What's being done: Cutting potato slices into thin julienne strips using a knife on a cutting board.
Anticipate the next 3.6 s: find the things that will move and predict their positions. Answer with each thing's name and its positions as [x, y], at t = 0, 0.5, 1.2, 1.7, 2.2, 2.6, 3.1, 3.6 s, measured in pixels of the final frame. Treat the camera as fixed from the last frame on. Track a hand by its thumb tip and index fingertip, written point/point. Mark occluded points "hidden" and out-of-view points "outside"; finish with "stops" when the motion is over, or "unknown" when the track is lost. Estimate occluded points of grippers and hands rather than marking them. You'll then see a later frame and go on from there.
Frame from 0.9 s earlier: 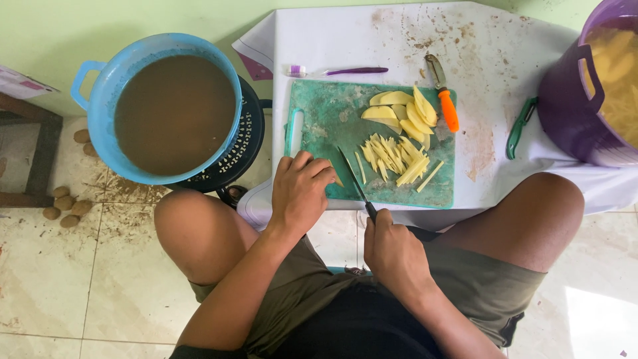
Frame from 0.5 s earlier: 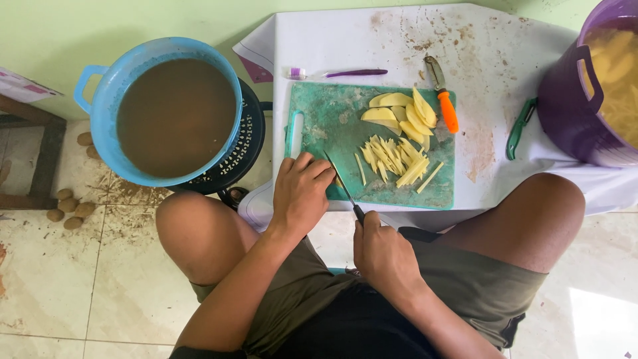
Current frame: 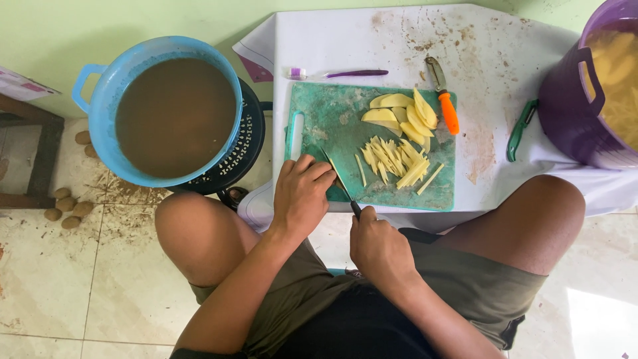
black-handled knife: [344, 187] [349, 194] [349, 193] [343, 187] [358, 182] [346, 191] [344, 186] [352, 183]
thin potato strip: hidden hidden hidden [334, 170] [351, 166] stops
right hand: [357, 221]/[369, 228] [366, 231]/[379, 236] [362, 230]/[376, 234] [357, 220]/[368, 228] [370, 217]/[381, 224] [360, 223]/[370, 231] [357, 219]/[369, 225] [364, 217]/[374, 223]

